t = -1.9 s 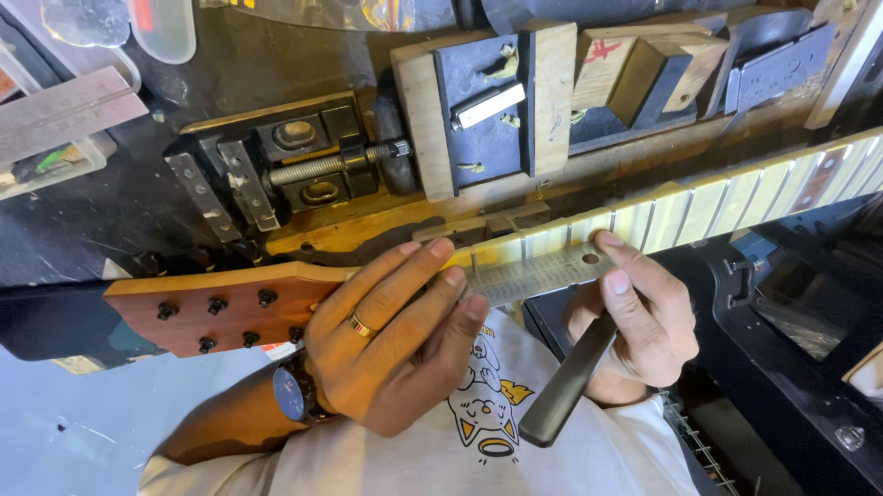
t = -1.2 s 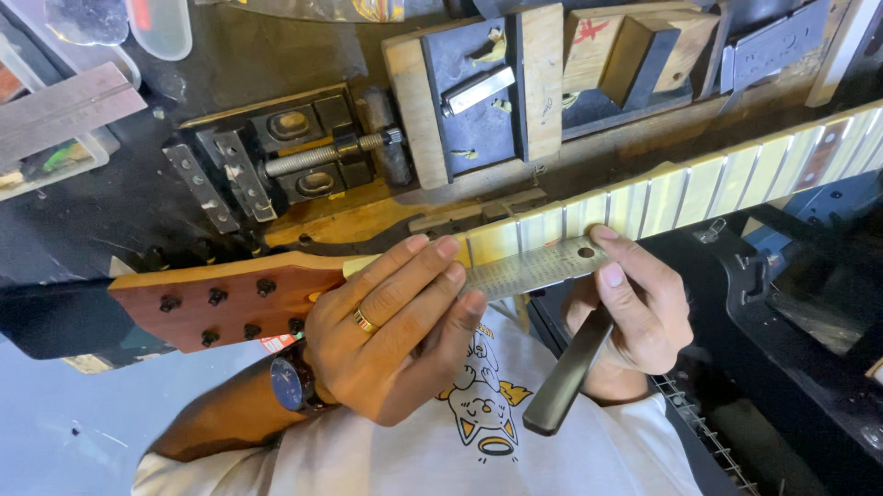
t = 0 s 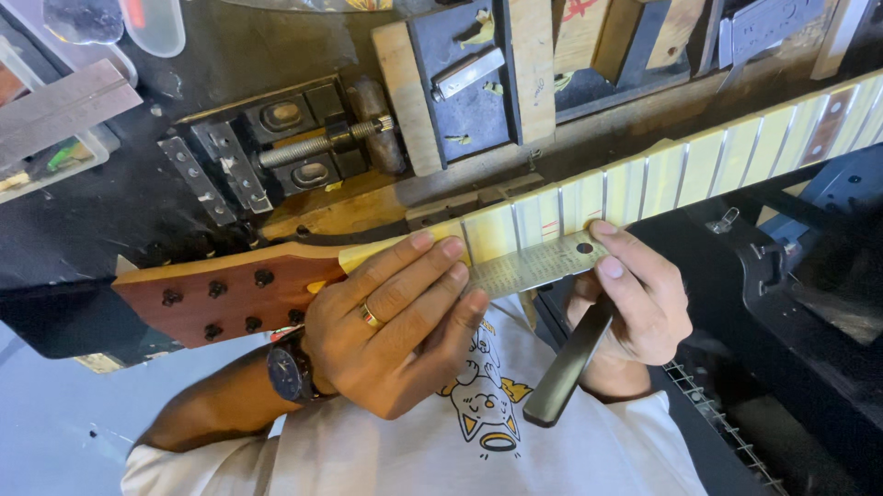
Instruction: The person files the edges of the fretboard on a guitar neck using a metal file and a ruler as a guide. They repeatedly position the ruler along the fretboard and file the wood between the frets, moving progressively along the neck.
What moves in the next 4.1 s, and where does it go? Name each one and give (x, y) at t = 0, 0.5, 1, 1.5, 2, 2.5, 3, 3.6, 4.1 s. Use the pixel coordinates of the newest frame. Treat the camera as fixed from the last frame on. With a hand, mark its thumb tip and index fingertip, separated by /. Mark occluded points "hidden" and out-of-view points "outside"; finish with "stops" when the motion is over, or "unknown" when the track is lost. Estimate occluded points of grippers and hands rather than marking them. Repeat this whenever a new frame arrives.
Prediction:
short steel ruler with hole: (515, 270) (516, 276) (494, 289) (468, 289) (465, 273) (464, 270) (465, 258) (465, 250) (465, 248)
metal file with red handle: (574, 355) (576, 360) (555, 381) (530, 376) (524, 355) (521, 361) (517, 345) (515, 337) (516, 336)
left hand: (484, 301)/(471, 302) (485, 308)/(474, 307) (453, 321)/(447, 321) (425, 320)/(421, 318) (416, 296)/(416, 299) (418, 296)/(412, 296) (416, 283)/(404, 287) (415, 267)/(395, 254) (409, 263)/(394, 251)
right hand: (584, 274)/(603, 261) (585, 282)/(600, 267) (561, 296)/(576, 283) (538, 289)/(553, 277) (539, 273)/(558, 260) (545, 253)/(557, 254) (540, 246)/(556, 240) (546, 236)/(560, 227) (548, 238)/(562, 228)

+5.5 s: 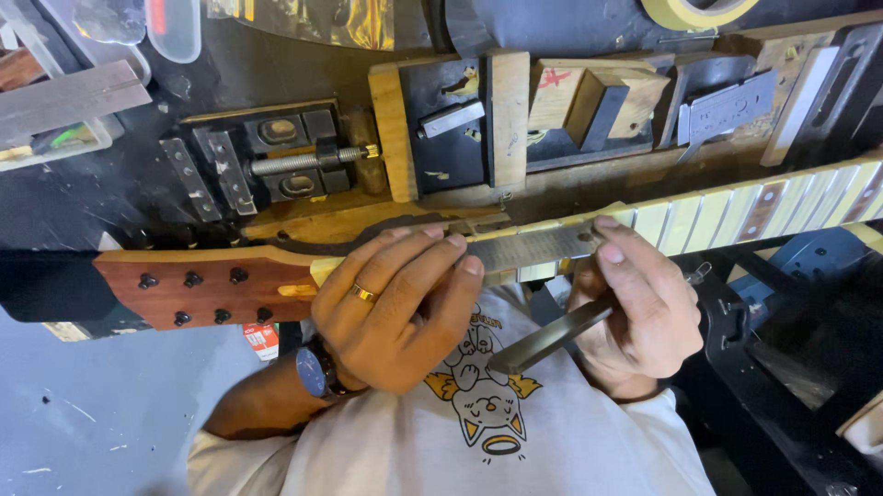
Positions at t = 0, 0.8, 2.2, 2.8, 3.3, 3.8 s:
short steel ruler with hole: (517, 249) (517, 246) (474, 259) (470, 259) (468, 265) (467, 267)
metal file with red handle: (559, 331) (556, 321) (521, 352) (513, 350) (515, 357) (510, 357)
left hand: (465, 261)/(474, 270) (474, 258)/(470, 264) (417, 265)/(421, 272) (420, 268)/(403, 253) (420, 277)/(412, 286) (417, 279)/(404, 265)
right hand: (586, 260)/(606, 248) (585, 249)/(607, 235) (551, 274)/(563, 256) (547, 265)/(559, 252) (547, 277)/(559, 262) (545, 272)/(558, 259)

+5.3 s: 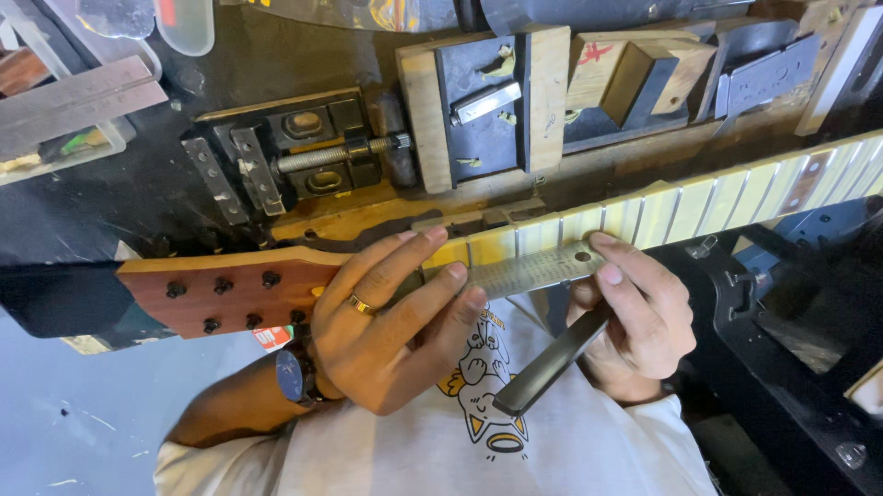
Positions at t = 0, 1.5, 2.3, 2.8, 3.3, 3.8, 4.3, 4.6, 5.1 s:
short steel ruler with hole: (513, 274) (517, 289) (519, 314) (499, 307) (428, 309) (436, 308) (520, 334) (534, 303) (526, 270)
metal file with red handle: (559, 355) (553, 359) (580, 318) (528, 286) (524, 256) (522, 308) (697, 378) (695, 374) (598, 348)
left hand: (480, 290)/(463, 298) (488, 312)/(474, 315) (490, 332)/(475, 337) (495, 308)/(479, 313) (497, 311)/(481, 314) (498, 311)/(477, 319) (482, 349)/(494, 353) (486, 303)/(500, 316) (482, 291)/(498, 294)
right hand: (582, 283)/(605, 268) (576, 301)/(602, 282) (570, 366)/(597, 313) (519, 358)/(548, 326) (522, 345)/(532, 317) (519, 371)/(531, 343) (589, 336)/(610, 339) (603, 308)/(627, 293) (606, 258)/(613, 271)

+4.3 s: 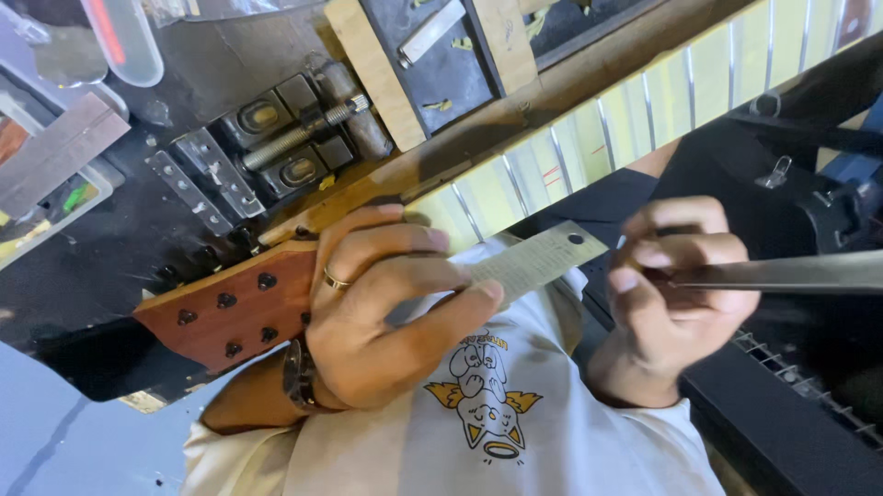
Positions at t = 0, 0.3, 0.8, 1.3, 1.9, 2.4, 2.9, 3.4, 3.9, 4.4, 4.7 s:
short steel ruler with hole: (521, 267) (533, 234) (516, 202) (516, 206) (514, 194) (513, 181) (520, 205) (519, 206) (525, 220) (523, 213) (518, 177)
metal file with red handle: (773, 274) (762, 262) (634, 272) (623, 287) (611, 266) (608, 260) (616, 289) (605, 281) (617, 295) (606, 287) (591, 245)
left hand: (481, 295)/(498, 298) (474, 244)/(492, 252) (462, 229)/(481, 227) (488, 235)/(471, 232) (481, 221)/(470, 222) (475, 200)/(461, 212) (481, 226)/(480, 234) (482, 232)/(483, 236) (486, 250)/(492, 251) (486, 237)/(492, 239) (474, 192)/(482, 201)
right hand: (623, 265)/(650, 262) (620, 218)/(647, 196) (615, 170)/(622, 175) (606, 187)/(616, 178) (601, 164)/(616, 160) (598, 161)/(619, 146) (609, 189)/(624, 179) (598, 196)/(618, 178) (607, 208)/(624, 193) (604, 209)/(621, 186) (599, 194)/(620, 146)

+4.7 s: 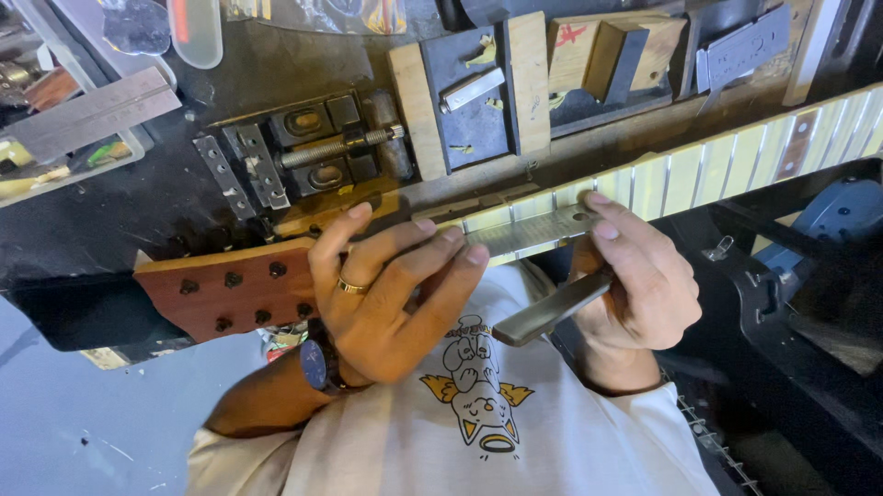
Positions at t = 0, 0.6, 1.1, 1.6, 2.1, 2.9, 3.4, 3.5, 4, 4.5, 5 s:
short steel ruler with hole: (513, 236) (510, 237) (514, 275) hidden hidden hidden hidden hidden hidden hidden hidden
metal file with red handle: (560, 303) (554, 310) (626, 322) (534, 272) (517, 206) (518, 226) (522, 230) (550, 251) (529, 270) (524, 186) (528, 302)
left hand: (476, 242)/(482, 252) (468, 247)/(476, 254) (460, 288)/(474, 290) (486, 293)/(475, 300) (488, 297)/(481, 291) (491, 304)/(479, 299) (489, 303)/(476, 300) (490, 303)/(478, 299) (487, 302)/(477, 299) (489, 302)/(480, 298) (493, 301)/(477, 306)
right hand: (574, 264)/(598, 228) (570, 271)/(595, 229) (587, 271)/(618, 261) (540, 349)/(557, 310) (522, 322)/(534, 279) (528, 322)/(534, 288) (527, 321)/(542, 290) (537, 329)/(561, 299) (531, 345)/(545, 316) (530, 315)/(543, 279) (530, 364)/(541, 338)

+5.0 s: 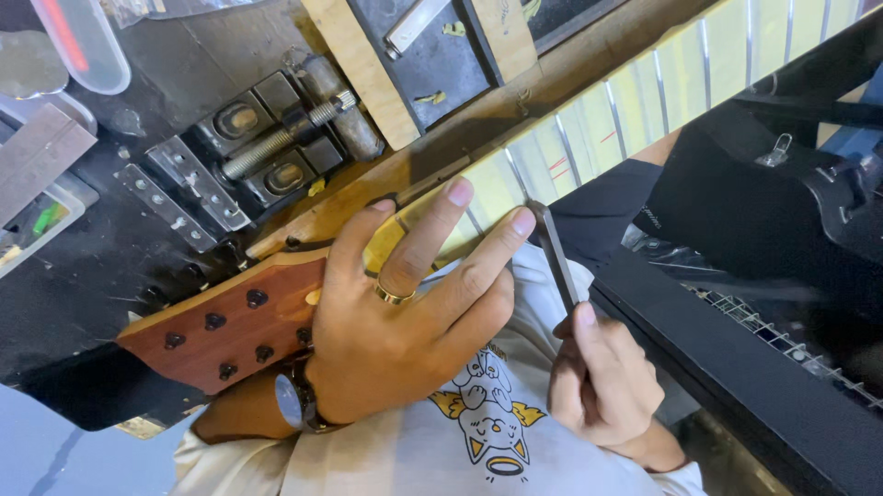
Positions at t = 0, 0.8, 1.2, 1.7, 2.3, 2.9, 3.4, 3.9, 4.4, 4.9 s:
short steel ruler with hole: hidden hidden (532, 280) (546, 256) (526, 187) (526, 193) (526, 185) (528, 186) (530, 204) (536, 212)
metal file with red handle: (559, 266) (558, 268) (811, 218) (835, 230) (656, 254) (648, 276) (640, 267) (643, 266) (633, 287) (641, 294)
left hand: (506, 276)/(491, 286) (506, 278)/(494, 287) (498, 301)/(499, 309) (469, 275)/(490, 283) (471, 234)/(477, 224) (480, 226)/(467, 238) (472, 219)/(468, 226) (474, 217)/(465, 230) (487, 237)/(471, 249) (496, 242)/(482, 248)
right hand: (579, 337)/(584, 304) (577, 337)/(581, 307) (678, 276)/(743, 241) (628, 226)/(654, 206) (623, 145)/(634, 140) (617, 159)/(641, 140) (623, 152)/(640, 133) (623, 151)/(640, 138) (626, 165)/(638, 156) (631, 169)/(644, 166)

